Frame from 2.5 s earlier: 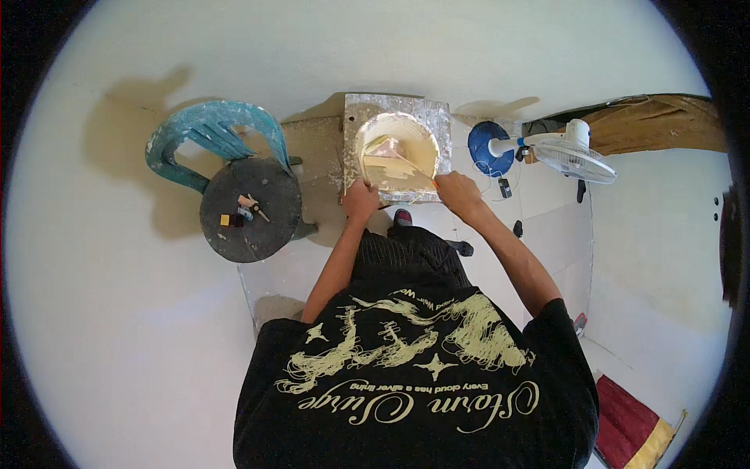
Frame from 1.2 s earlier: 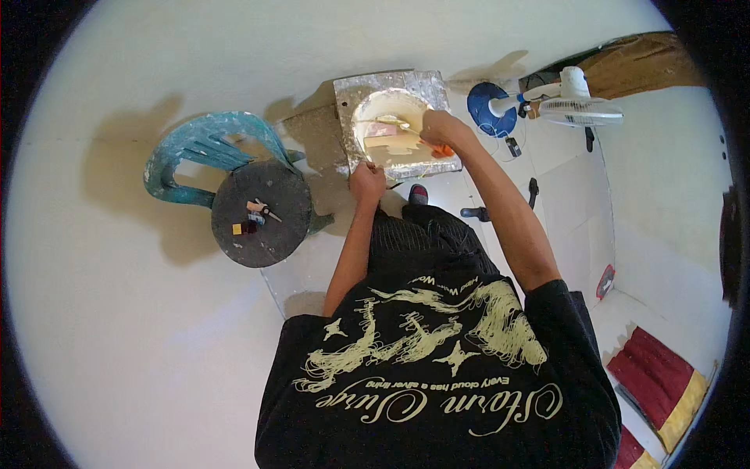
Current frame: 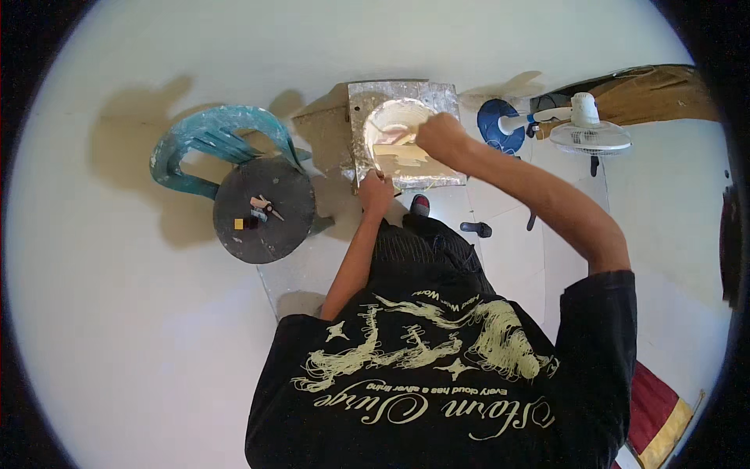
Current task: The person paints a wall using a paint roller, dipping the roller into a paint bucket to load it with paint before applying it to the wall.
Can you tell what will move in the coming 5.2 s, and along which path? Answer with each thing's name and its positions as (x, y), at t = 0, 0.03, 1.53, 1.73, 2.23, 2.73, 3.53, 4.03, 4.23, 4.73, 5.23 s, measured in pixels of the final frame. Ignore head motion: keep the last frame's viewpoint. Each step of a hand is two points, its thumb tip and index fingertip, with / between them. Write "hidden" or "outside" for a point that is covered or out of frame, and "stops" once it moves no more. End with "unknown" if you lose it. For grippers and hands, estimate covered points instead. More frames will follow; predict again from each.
paint roller with orange handle: (407, 137) (405, 136) (407, 104) (416, 102) (429, 130) (435, 161) (435, 163) (439, 162) (436, 156) (438, 162) (453, 169)
right hand: (433, 144)/(434, 144) (429, 139)/(429, 139) (416, 81)/(421, 83) (428, 82)/(433, 84) (464, 143)/(465, 144) (453, 194)/(460, 198) (451, 185)/(462, 198) (467, 184)/(475, 190) (457, 180)/(467, 189) (460, 187)/(466, 198) (462, 184)/(473, 199)

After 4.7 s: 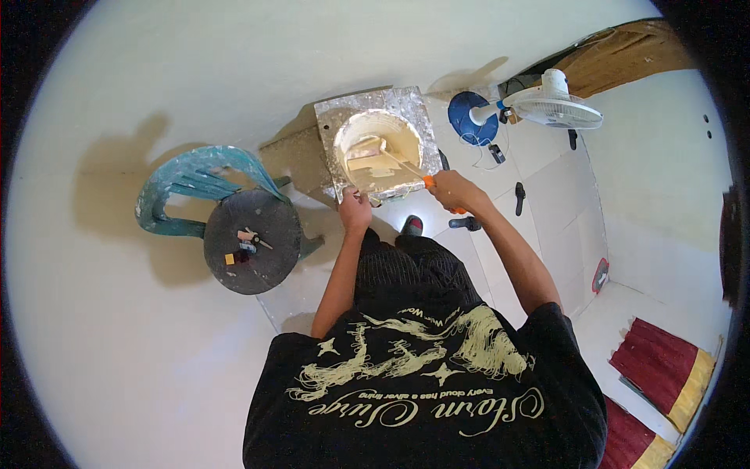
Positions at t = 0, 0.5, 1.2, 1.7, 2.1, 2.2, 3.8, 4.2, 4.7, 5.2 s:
paint roller with orange handle: (409, 169) (425, 173) (578, 298) (514, 368) (502, 392) (503, 398) (536, 429) (540, 429) stops
left hand: (364, 193)/(355, 190) (356, 190)/(349, 187) (376, 214)/(374, 219) (452, 230)/(445, 228) (491, 280)/(490, 280) (502, 302)/(498, 298) (534, 339)/(532, 337) (543, 346)/(541, 346) (535, 340)/(537, 336) (536, 343)/(539, 337)
right hand: (435, 190)/(443, 199) (437, 186)/(450, 199) (557, 356)/(548, 355) (483, 374)/(479, 377) (491, 387)/(484, 386) (490, 393)/(485, 393) (534, 423)/(532, 425) (539, 425)/(537, 425) stops

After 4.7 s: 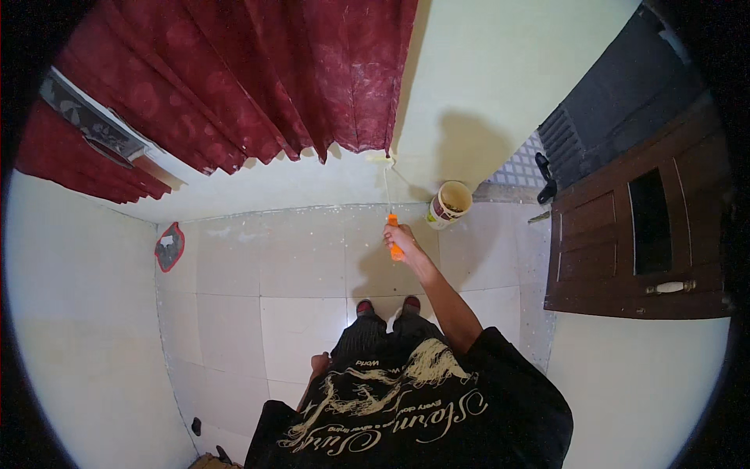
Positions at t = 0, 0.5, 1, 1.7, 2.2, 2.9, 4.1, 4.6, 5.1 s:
paint roller with orange handle: (388, 197) (391, 196) (399, 197) (392, 198) (390, 201) (392, 210) (405, 195) (404, 193) (408, 210)
left hand: (332, 359)/(325, 358) (331, 354)/(323, 356) (332, 354)/(326, 351) (329, 361)/(321, 359) (332, 357)/(327, 357) (333, 356)/(328, 354) (337, 355)/(330, 354) (367, 365)/(360, 366) (377, 373)/(373, 375)
right hand: (387, 231)/(391, 232) (385, 231)/(391, 234) (391, 228)/(397, 231) (390, 233)/(397, 236) (387, 232)/(393, 235) (394, 247)/(400, 250) (403, 222)/(410, 226) (404, 210)/(406, 211) (415, 238)/(420, 240)

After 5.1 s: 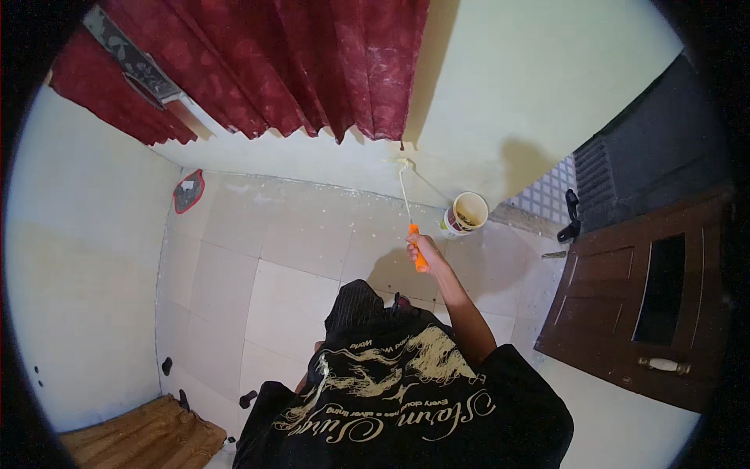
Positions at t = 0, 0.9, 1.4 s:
paint roller with orange handle: (408, 208) (375, 193) (381, 227)
left hand: (341, 361)/(337, 362) (310, 326)/(311, 329) (301, 329)/(302, 334)
right hand: (408, 237)/(412, 240) (369, 222)/(371, 224) (374, 269)/(375, 273)

